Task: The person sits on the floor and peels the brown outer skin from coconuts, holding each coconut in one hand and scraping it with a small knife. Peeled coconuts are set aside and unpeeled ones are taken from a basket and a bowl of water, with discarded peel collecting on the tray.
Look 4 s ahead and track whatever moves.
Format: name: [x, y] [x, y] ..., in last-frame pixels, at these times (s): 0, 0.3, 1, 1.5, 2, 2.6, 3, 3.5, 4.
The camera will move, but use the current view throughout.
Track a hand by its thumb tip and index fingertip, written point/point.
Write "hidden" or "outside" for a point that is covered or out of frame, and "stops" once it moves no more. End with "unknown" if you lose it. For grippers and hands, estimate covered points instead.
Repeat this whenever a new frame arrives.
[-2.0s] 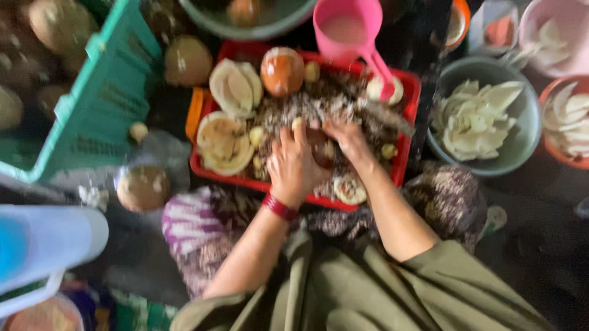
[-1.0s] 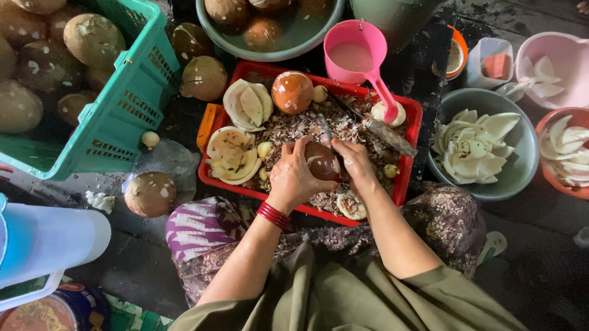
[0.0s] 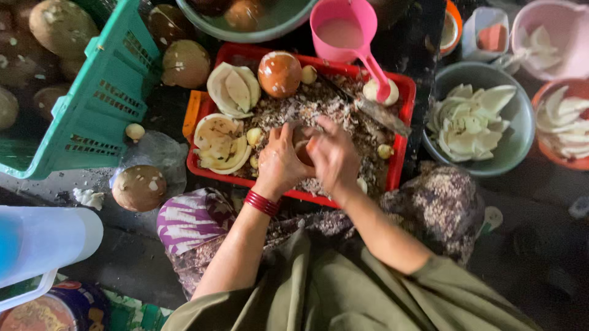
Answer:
small peeling knife: [308, 131] [287, 140] [322, 120] [316, 128] [311, 124] [311, 108] [310, 113] [313, 108] [301, 140]
left hand: [323, 171]/[297, 125] [313, 151]/[299, 119] [326, 177]/[301, 119] [321, 171]/[297, 122] [322, 173]/[298, 120] [318, 172]/[299, 121] [318, 173]/[303, 115] [321, 166]/[301, 116] [324, 149]/[300, 109]

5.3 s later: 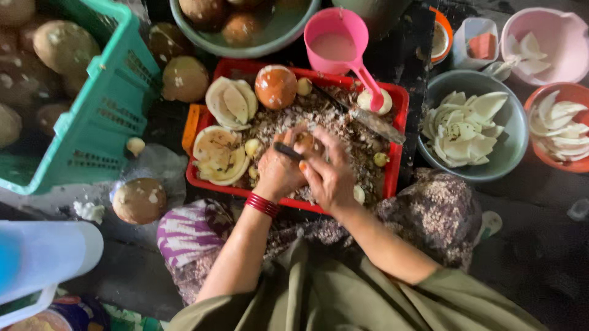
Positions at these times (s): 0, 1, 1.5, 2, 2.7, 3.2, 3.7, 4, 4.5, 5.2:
small peeling knife: [291, 153] [295, 134] [326, 122] [299, 144] [318, 117] [328, 119] [317, 109] [314, 120] [330, 113] [319, 113]
left hand: [323, 162]/[317, 132] [320, 182]/[303, 124] [314, 191]/[300, 131] [317, 164]/[309, 129] [321, 181]/[304, 133] [320, 176]/[304, 128] [319, 180]/[305, 132] [319, 178]/[306, 130] [319, 163]/[299, 122] [321, 180]/[305, 133]
right hand: [315, 148]/[314, 139] [319, 140]/[319, 136] [338, 136]/[322, 132] [321, 143]/[318, 136] [322, 137]/[315, 139] [334, 133]/[321, 129] [324, 135]/[318, 136] [320, 137]/[319, 133] [338, 131]/[328, 127] [325, 136]/[322, 135]

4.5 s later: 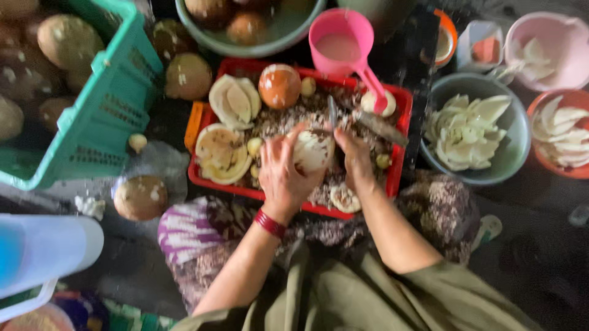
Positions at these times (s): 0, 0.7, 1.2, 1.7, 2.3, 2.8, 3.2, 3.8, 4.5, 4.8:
small peeling knife: [332, 116] [322, 115] [333, 122] [329, 134] [323, 120] [317, 128] [338, 125] [323, 127] [289, 156] [296, 150]
left hand: [321, 165]/[302, 124] [322, 182]/[307, 135] [327, 181]/[309, 132] [327, 179]/[309, 134] [325, 185]/[311, 135] [325, 179]/[303, 133] [326, 181]/[309, 132] [325, 177]/[286, 135] [326, 168]/[309, 126] [324, 167]/[318, 137]
right hand: [340, 134]/[330, 130] [327, 139]/[324, 138] [332, 140]/[321, 136] [327, 147]/[324, 144] [326, 137]/[327, 138] [321, 139]/[322, 138] [332, 136]/[329, 135] [336, 140]/[328, 142] [321, 153]/[321, 149] [317, 153]/[316, 139]

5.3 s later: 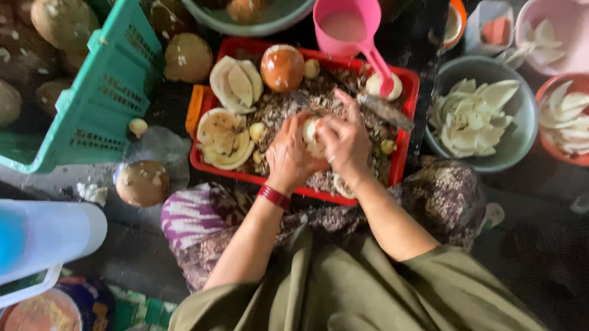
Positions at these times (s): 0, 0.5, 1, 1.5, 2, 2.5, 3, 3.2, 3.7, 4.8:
small peeling knife: [308, 109] [305, 123] [329, 103] [320, 104] [333, 103] [343, 94] [324, 115] [329, 118] [322, 114] [334, 102]
left hand: [327, 158]/[308, 117] [327, 146]/[311, 110] [331, 159]/[298, 103] [325, 166]/[314, 118] [333, 166]/[295, 108] [331, 158]/[310, 113] [333, 154]/[314, 117] [333, 155]/[314, 121] [326, 161]/[312, 122] [331, 168]/[299, 107]
right hand: [316, 130]/[315, 124] [315, 126]/[318, 112] [336, 118]/[325, 114] [327, 126]/[326, 126] [338, 119]/[327, 118] [341, 119]/[331, 115] [327, 125]/[325, 123] [325, 128]/[325, 120] [327, 125]/[327, 126] [340, 120]/[329, 117]

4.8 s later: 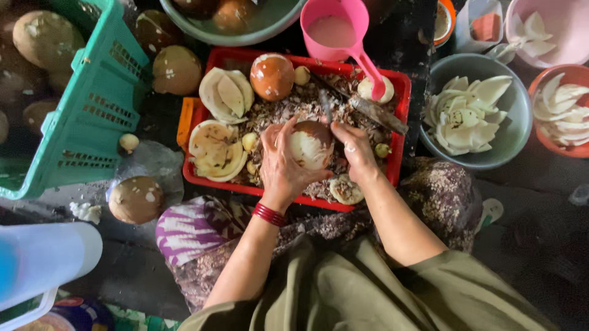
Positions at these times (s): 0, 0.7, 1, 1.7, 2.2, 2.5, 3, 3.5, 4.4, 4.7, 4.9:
small peeling knife: [327, 108] [290, 136] [287, 135] [323, 109] [318, 108] [318, 108] [306, 128] [318, 113] [331, 108] [319, 109] [336, 98]
left hand: [327, 174]/[291, 115] [317, 149]/[295, 116] [317, 146]/[302, 118] [317, 155]/[291, 113] [317, 157]/[296, 124] [320, 163]/[305, 124] [316, 142]/[296, 117] [321, 159]/[306, 120] [323, 158]/[306, 123] [319, 157]/[301, 122] [322, 160]/[298, 122]
right hand: [334, 125]/[323, 123] [313, 137]/[313, 136] [314, 132]/[316, 132] [328, 124]/[320, 123] [322, 124]/[316, 122] [323, 123]/[316, 126] [315, 133]/[315, 121] [320, 126]/[319, 123] [326, 120]/[328, 118] [330, 118]/[328, 120] [339, 115]/[324, 113]

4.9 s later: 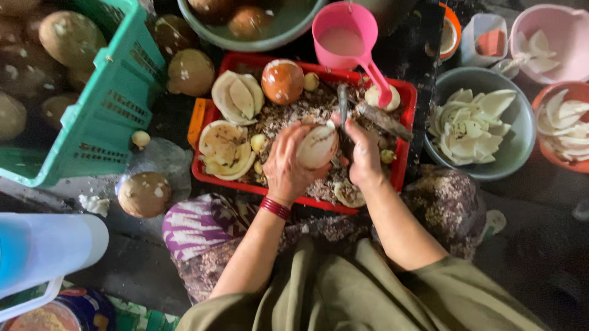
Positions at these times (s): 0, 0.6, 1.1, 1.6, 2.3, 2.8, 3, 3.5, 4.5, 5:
small peeling knife: [343, 106] [321, 131] [337, 109] [325, 129] [316, 124] [332, 112] [325, 130] [324, 125] [323, 122] [315, 134]
right hand: [346, 121]/[330, 119] [330, 130]/[328, 123] [339, 128]/[330, 120] [325, 136]/[323, 128] [327, 134]/[325, 130] [337, 129]/[329, 127] [328, 138]/[325, 141] [326, 136]/[324, 134] [335, 142]/[323, 133] [319, 139]/[319, 133]

